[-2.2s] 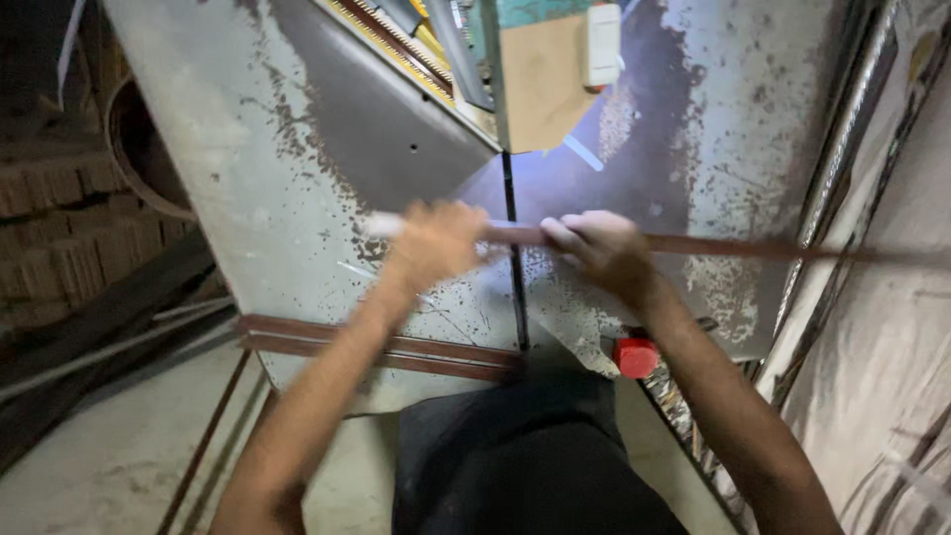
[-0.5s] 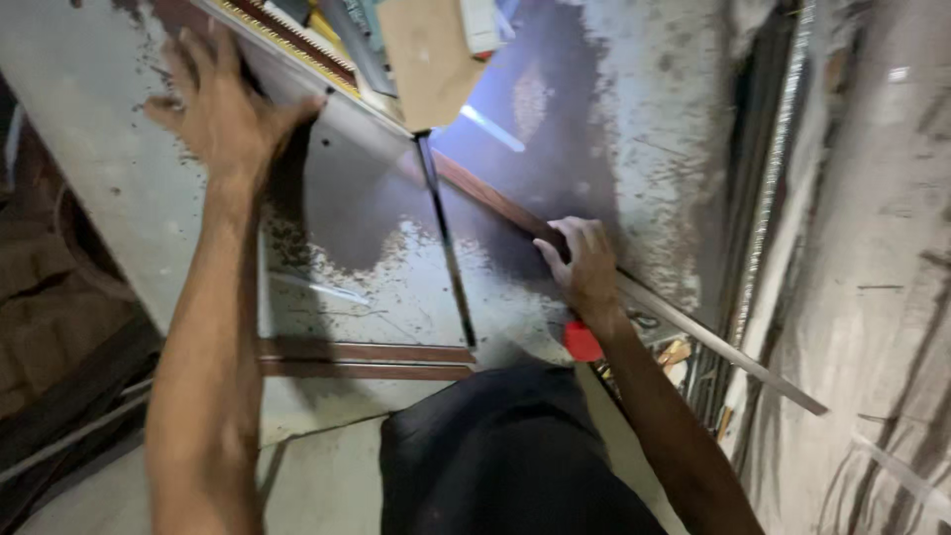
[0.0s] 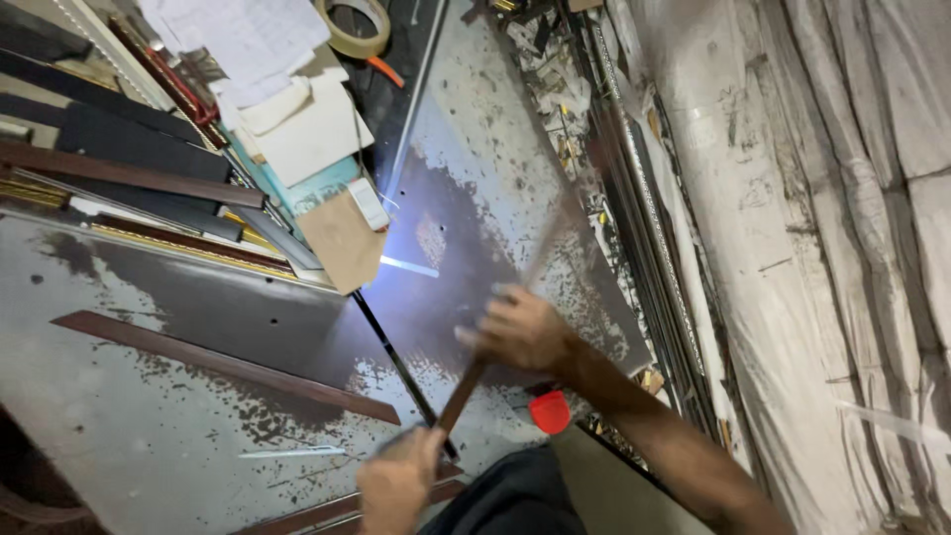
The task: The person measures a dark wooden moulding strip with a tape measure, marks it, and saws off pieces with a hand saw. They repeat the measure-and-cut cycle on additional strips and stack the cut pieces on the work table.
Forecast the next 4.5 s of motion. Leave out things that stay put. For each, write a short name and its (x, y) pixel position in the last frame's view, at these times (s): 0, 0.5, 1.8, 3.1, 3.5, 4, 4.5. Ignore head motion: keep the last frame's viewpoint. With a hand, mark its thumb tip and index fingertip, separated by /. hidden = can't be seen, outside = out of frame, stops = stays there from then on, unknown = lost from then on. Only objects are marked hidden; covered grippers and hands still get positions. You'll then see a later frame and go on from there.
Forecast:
long dark wooden moulding strip: (513, 305) (464, 187) (402, 236) (432, 338) (370, 313) (327, 318) (516, 329)
left hand: (438, 430)/(419, 440) (426, 383)/(418, 375) (342, 345)/(333, 342) (292, 345)/(246, 327) (188, 266)/(96, 242) (150, 274)/(80, 253) (210, 320)/(113, 287)
right hand: (477, 346)/(463, 326) (464, 203)/(480, 168) (376, 246)/(390, 182) (501, 340)/(483, 327) (531, 364)/(525, 341) (504, 364)/(502, 339) (516, 343)/(515, 316)

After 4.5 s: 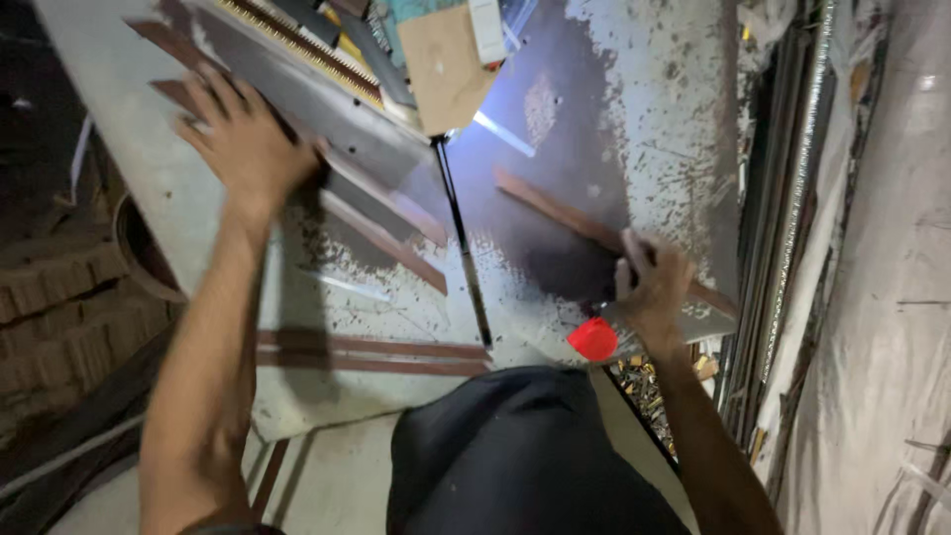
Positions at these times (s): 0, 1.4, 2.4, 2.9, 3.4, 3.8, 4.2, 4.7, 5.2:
long dark wooden moulding strip: (612, 241) (518, 144) (368, 177) (304, 123) (283, 118) (276, 143) (158, 11) (289, 23) (269, 53)
mitred wooden moulding piece: (290, 134) (313, 219) stops
left hand: (320, 134)/(243, 71) (442, 234)/(436, 232) (343, 147)/(289, 112) (325, 133)/(223, 63) (326, 168)/(324, 126) (309, 163)/(314, 139) (39, 2)/outside (142, 27)/outside (195, 83)/(184, 36)
right hand: (606, 255)/(617, 226) (536, 142)/(542, 86) (501, 251)/(509, 224) (460, 212)/(472, 205) (572, 243)/(577, 242) (557, 245)/(561, 244) (553, 258)/(556, 257) stops

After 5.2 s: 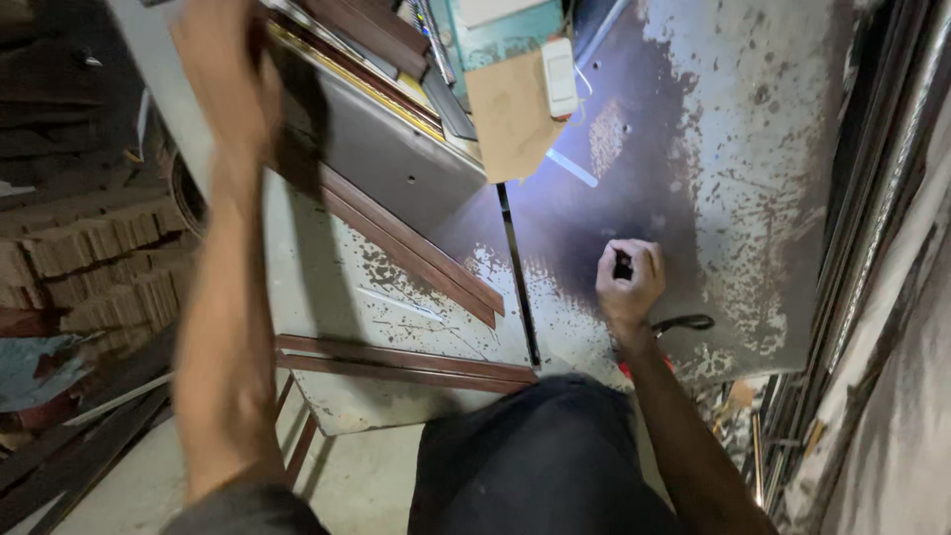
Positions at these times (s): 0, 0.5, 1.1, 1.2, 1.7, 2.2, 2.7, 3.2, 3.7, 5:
red tape measure: (639, 366) (661, 343) (449, 290) (393, 207) (385, 30) (371, 41) stops
long dark wooden moulding strip: (300, 450) (300, 450) (300, 450) (300, 450) (300, 450) (300, 450) outside outside (577, 526) (618, 146)
left hand: (255, 58)/(244, 8) (346, 359)/(319, 355) (470, 249)/(471, 238) (428, 186)/(411, 162) (404, 63)/(376, 1) (306, 468)/(314, 502) outside/(241, 521) outside (354, 498)/(292, 463) (474, 347)/(475, 335)
right hand: (612, 245)/(617, 244) (636, 348)/(663, 297) (519, 340)/(546, 289) (568, 324)/(592, 280) (604, 288)/(610, 261) (314, 419)/(294, 401) (353, 484)/(347, 469) outside/(431, 497) (658, 465)/(678, 415) (651, 59)/(694, 14)

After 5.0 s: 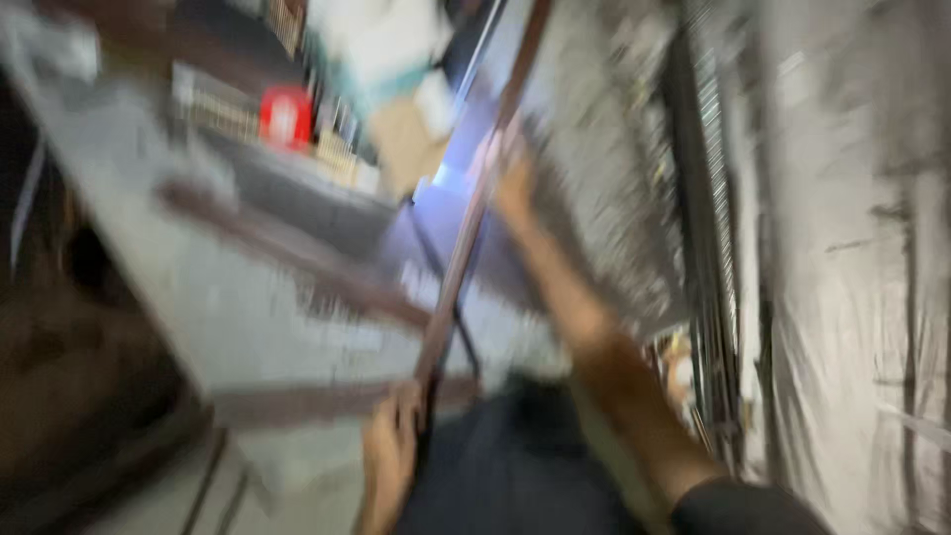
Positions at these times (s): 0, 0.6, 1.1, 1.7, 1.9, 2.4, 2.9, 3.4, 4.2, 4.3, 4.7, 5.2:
long dark wooden moulding strip: (483, 193) (463, 158) (462, 159) (544, 179) (567, 201) (512, 347) (485, 321) (475, 319) (640, 302) (629, 281) (559, 219) (493, 259)
left hand: (408, 393)/(408, 384) (396, 260)/(391, 244) (405, 259)/(399, 258) (421, 323)/(423, 311) (518, 361)/(469, 325) (334, 263)/(284, 237) (265, 223)/(192, 193) (339, 258)/(236, 217) (451, 406)/(440, 412) (476, 398)/(473, 387) (495, 369)/(492, 356) (419, 373)/(411, 355)
right hand: (492, 133)/(514, 103) (449, 180)/(467, 103) (460, 181)/(468, 120) (542, 222)/(529, 192) (528, 317)/(514, 293) (599, 369)/(597, 344) (551, 347)/(554, 324) (544, 347)/(548, 326) (562, 357)/(598, 325) (545, 334)/(579, 293) (548, 190)/(567, 162) (476, 259)/(498, 205)

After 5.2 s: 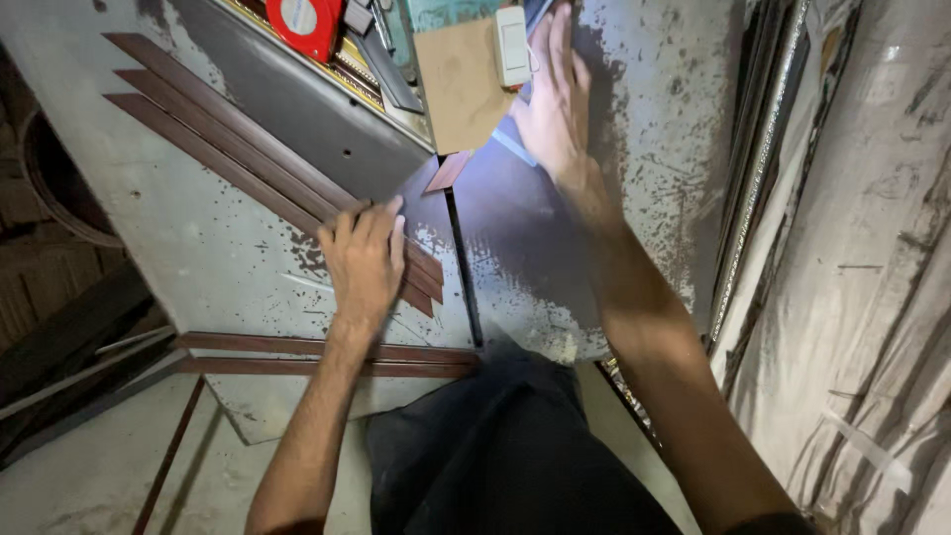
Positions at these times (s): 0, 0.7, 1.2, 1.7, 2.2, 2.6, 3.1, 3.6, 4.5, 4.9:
long dark wooden moulding strip: (523, 92) (523, 106) (571, 100) (494, 263) (422, 173) (391, 160) (563, 260) (604, 169) hidden hidden
mitred wooden moulding piece: hidden hidden hidden hidden hidden hidden (279, 160) (316, 273) stops
short wooden moulding strip: (327, 348) (327, 348) (327, 348) (327, 348) (327, 348) (327, 348) (327, 348) (343, 407) (357, 426) (467, 416)
left hand: (406, 220)/(400, 196) (420, 210)/(417, 205) (389, 237)/(386, 243) (356, 213)/(322, 180) (247, 51)/outside (313, 110)/(218, 45) (344, 187)/(262, 115) (304, 385)/(285, 360) (299, 439)/(296, 427) (399, 437)/(377, 421)
right hand: (498, 100)/(546, 19) (514, 110)/(544, 32) (550, 152)/(556, 107) (552, 288)/(556, 276) (580, 287)/(588, 266) (576, 288)/(586, 270) (631, 326)/(649, 311) (629, 325)/(627, 305) unknown

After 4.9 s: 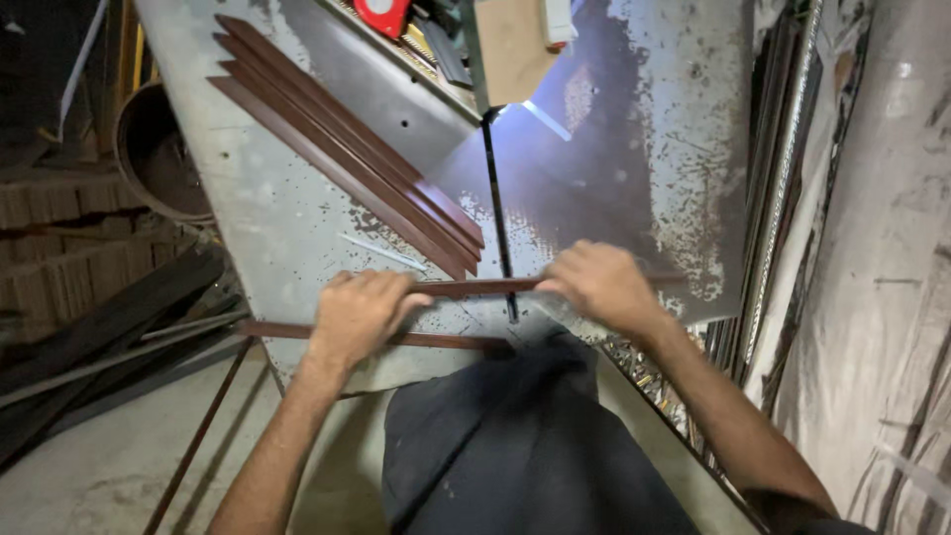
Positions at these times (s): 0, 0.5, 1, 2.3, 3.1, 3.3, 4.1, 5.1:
short wooden moulding strip: (498, 285) (445, 264) (437, 203) (381, 81) (376, 77) (380, 103) (397, 202) (397, 202)
short wooden moulding strip: (379, 337) (379, 337) (372, 336) (385, 336) (385, 336) (385, 336) (393, 406) (389, 215)
left hand: (430, 303)/(408, 288) (241, 264)/(242, 261) (334, 311)/(320, 298) (376, 60)/(298, 8) (397, 83)/(327, 37) unknown
right hand: (533, 295)/(542, 280) (553, 295)/(554, 294) (531, 285)/(530, 248) (604, 266)/(610, 256) (598, 256)/(605, 248) (578, 276)/(579, 269) (530, 365)/(523, 358) (504, 275)/(503, 265)

